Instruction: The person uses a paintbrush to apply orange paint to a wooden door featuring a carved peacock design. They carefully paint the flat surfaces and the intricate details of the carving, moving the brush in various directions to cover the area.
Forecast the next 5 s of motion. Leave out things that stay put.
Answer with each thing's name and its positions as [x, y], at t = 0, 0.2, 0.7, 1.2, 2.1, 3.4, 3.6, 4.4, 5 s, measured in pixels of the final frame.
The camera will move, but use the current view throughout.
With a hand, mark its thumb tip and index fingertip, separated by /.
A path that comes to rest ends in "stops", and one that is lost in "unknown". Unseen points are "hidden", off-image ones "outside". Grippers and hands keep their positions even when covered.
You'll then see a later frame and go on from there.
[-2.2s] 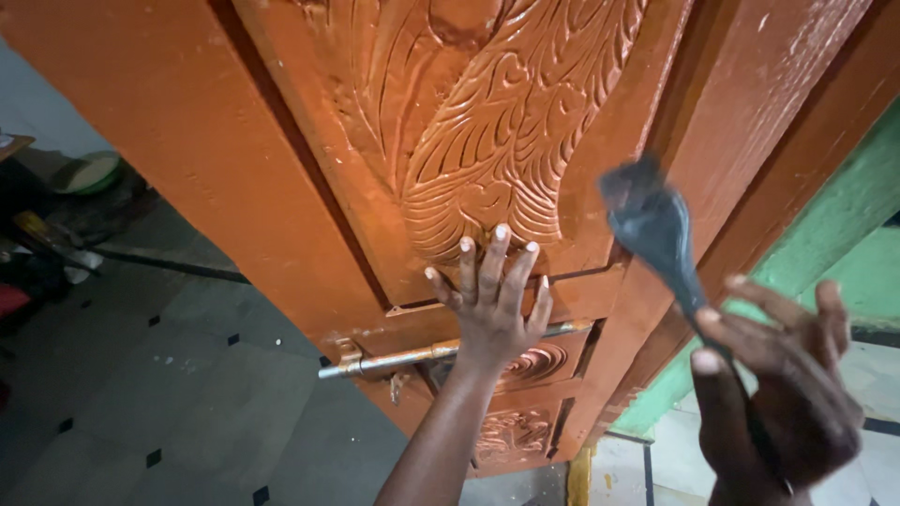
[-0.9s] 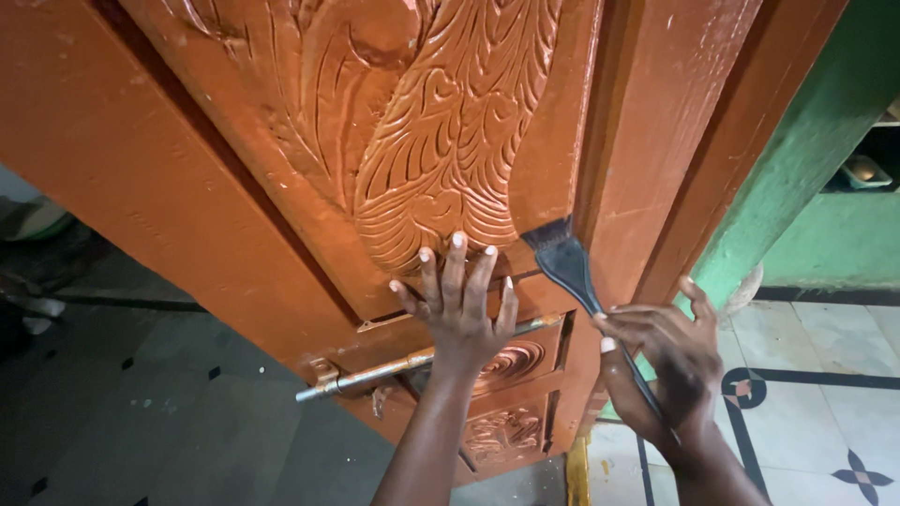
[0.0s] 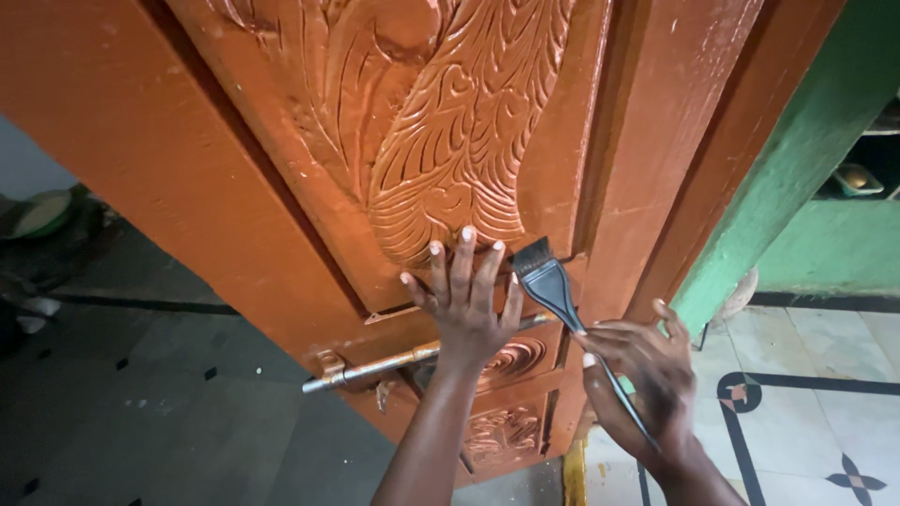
black brush with long thin handle: [577, 326] [579, 322] [572, 329] [567, 327] [575, 330] [612, 306] [616, 322] [637, 303] [665, 94]
left hand: [512, 277]/[498, 248] [511, 278]/[497, 248] [495, 287]/[474, 266] [494, 285]/[475, 263] [495, 285]/[480, 256] [495, 287]/[488, 254] stops
right hand: [594, 362]/[587, 344] [598, 360]/[588, 338] [591, 361]/[581, 343] [584, 359]/[575, 338] [596, 373]/[588, 350] [629, 348]/[626, 327] [627, 351]/[620, 327] [644, 305]/[648, 312] [701, 111]/[693, 104]

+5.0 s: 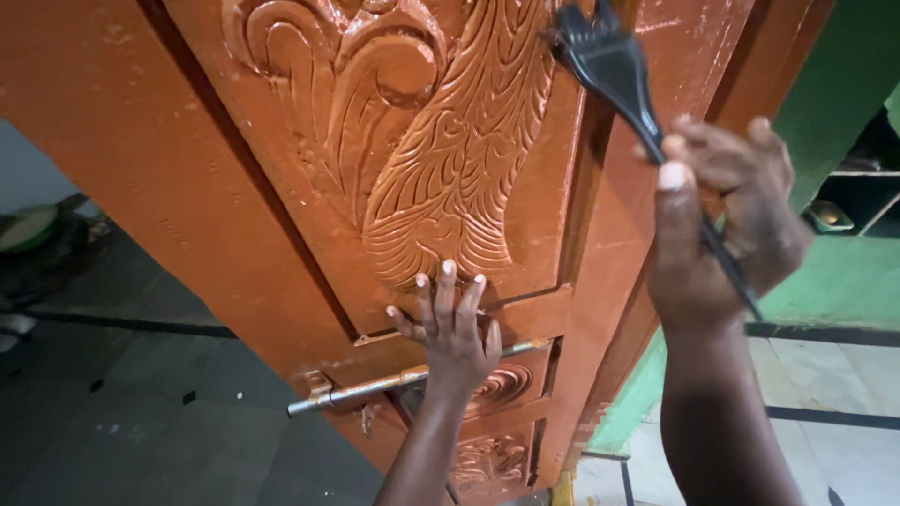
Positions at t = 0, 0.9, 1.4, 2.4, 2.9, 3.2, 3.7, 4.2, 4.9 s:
black brush with long thin handle: [651, 141] [605, 326] [601, 272] [608, 324] [561, 338] [545, 348] [479, 378] [478, 379] [465, 372]
left hand: [482, 314]/[478, 280] [486, 314]/[481, 280] [487, 317]/[479, 281] [484, 331]/[448, 300] [477, 345]/[461, 314] [436, 350]/[429, 322] [414, 385]/[406, 361] [418, 382]/[414, 365] [366, 381]/[355, 362]
right hand: [685, 159]/[677, 152] [618, 333]/[617, 335] [619, 280]/[617, 278] [625, 353]/[615, 337] [585, 362]/[574, 348] [550, 376]/[551, 361] [479, 400]/[483, 385] [483, 402]/[487, 384] [471, 387]/[469, 376]

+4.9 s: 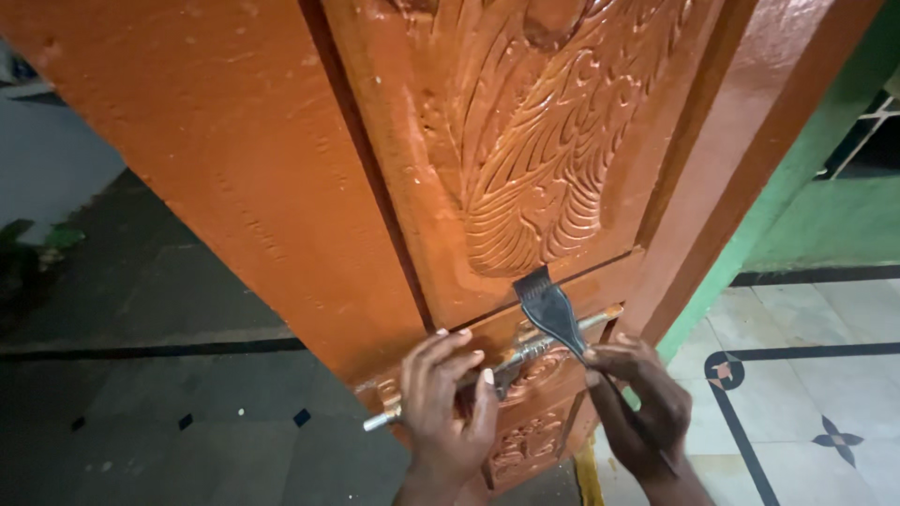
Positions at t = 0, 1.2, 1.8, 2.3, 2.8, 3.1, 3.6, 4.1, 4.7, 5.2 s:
black brush with long thin handle: [585, 357] [592, 355] [549, 352] [544, 369] [539, 375] [548, 334] [563, 276] [597, 231] [628, 172] [654, 9]
left hand: [482, 377]/[472, 359] [472, 357]/[443, 331] [451, 373]/[423, 333] [436, 380]/[393, 342] [432, 377]/[391, 343] [436, 378]/[386, 342] [458, 364]/[422, 323] [469, 334]/[419, 284] [470, 326]/[414, 276] [467, 196]/[331, 98]
right hand: [594, 371]/[592, 360] [600, 376]/[601, 363] [548, 362]/[557, 358] [530, 372]/[533, 364] [516, 370]/[523, 368] [517, 320]/[524, 324] [556, 261]/[562, 267] [553, 207]/[558, 224] [565, 131]/[567, 146] outside

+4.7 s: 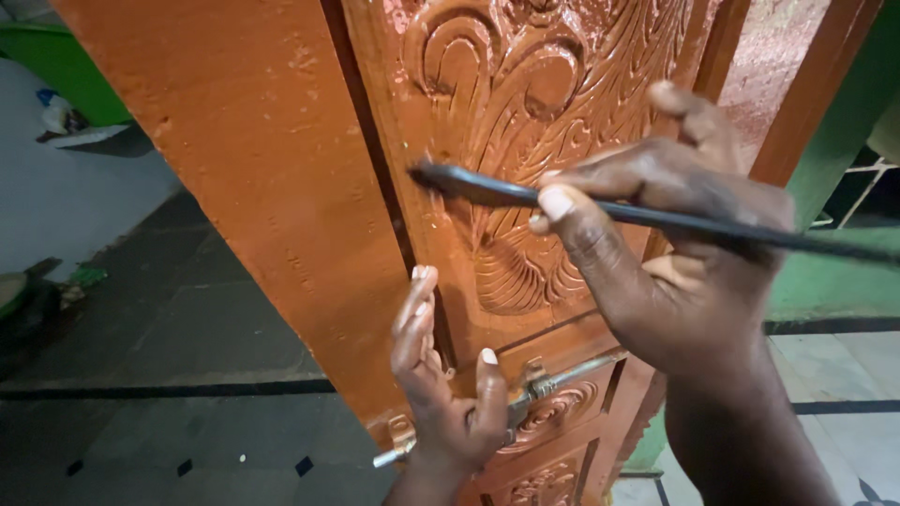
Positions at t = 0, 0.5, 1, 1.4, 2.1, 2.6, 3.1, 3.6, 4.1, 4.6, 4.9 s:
black brush with long thin handle: [619, 212] [629, 85] outside outside outside outside outside outside outside outside outside
left hand: [482, 355]/[430, 307] [478, 234]/[365, 156] [481, 102]/outside [461, 46]/outside outside outside unknown
right hand: [562, 178]/[565, 191] [533, 64]/[544, 63] outside outside outside outside outside outside outside outside outside

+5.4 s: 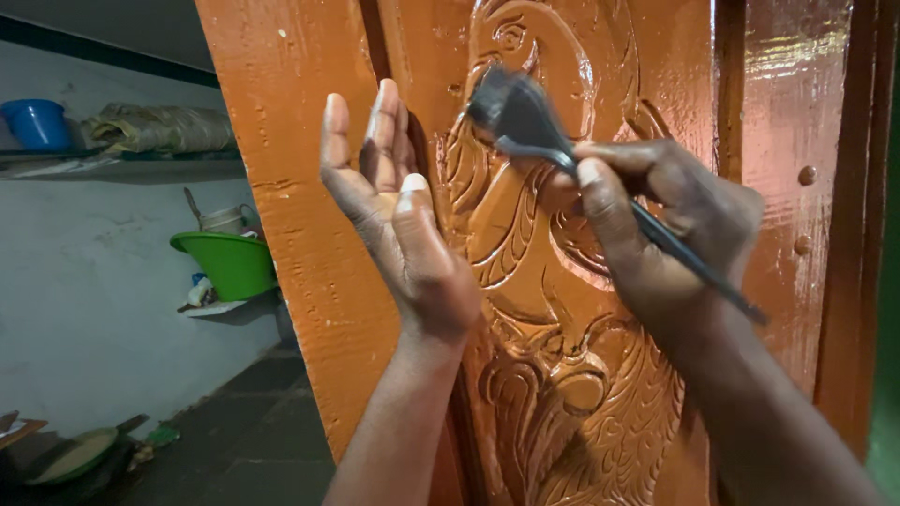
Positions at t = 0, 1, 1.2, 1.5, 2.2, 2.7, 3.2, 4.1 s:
black brush with long thin handle: [598, 186] [611, 196] [628, 190] [634, 215] [638, 194] [630, 179] [598, 213] [603, 212]
orange carved wooden door: [555, 377] [555, 377] [555, 377] [555, 377] [557, 382] [564, 384] [568, 382] [544, 361]
left hand: [416, 188]/[344, 109] [424, 206]/[376, 130] [423, 212]/[380, 137] [422, 219]/[375, 140] [410, 216]/[379, 151] [444, 209]/[403, 157] [553, 222]/[532, 160] [417, 197]/[339, 188]
right hand: [585, 172]/[577, 174] [584, 171]/[581, 174] [595, 174]/[589, 186] [598, 180]/[586, 188] [634, 147]/[622, 164] [614, 183]/[624, 161] [585, 207]/[598, 197] [589, 203]/[602, 197]

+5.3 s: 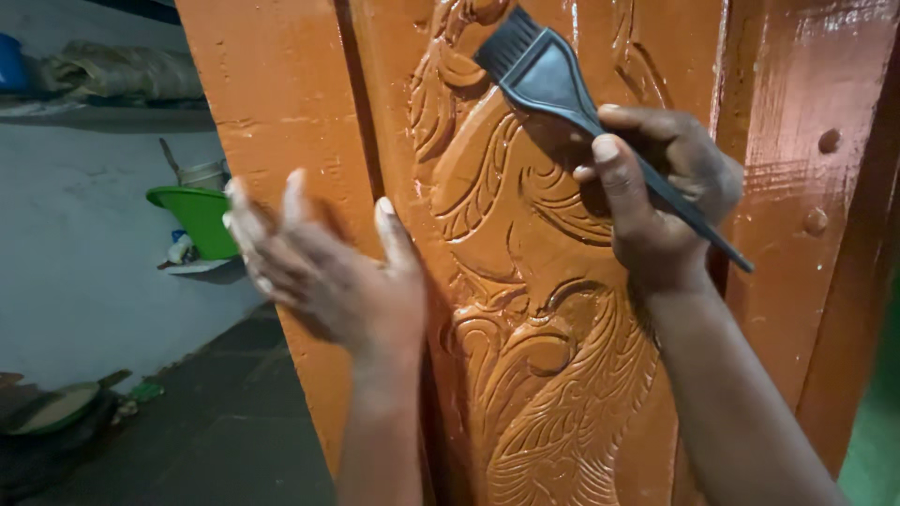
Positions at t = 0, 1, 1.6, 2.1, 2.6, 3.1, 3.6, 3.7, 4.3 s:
black brush with long thin handle: [607, 141] [611, 153] [600, 140] [538, 138] [552, 83] [545, 66] [576, 72] [613, 21] [603, 30]
left hand: [394, 205]/[299, 183] [493, 187]/[413, 131] [494, 209]/[405, 163] [485, 212]/[388, 168] [482, 217]/[376, 170] [476, 215]/[374, 169] [479, 219]/[370, 173] [479, 218]/[370, 172] [475, 202]/[361, 163]
right hand: [610, 141]/[617, 126] [608, 158]/[617, 130] [565, 141]/[572, 113] [509, 127]/[509, 97] [525, 81]/[528, 61] [534, 56]/[532, 37] [556, 18]/[557, 13] [571, 8]/[564, 1] outside

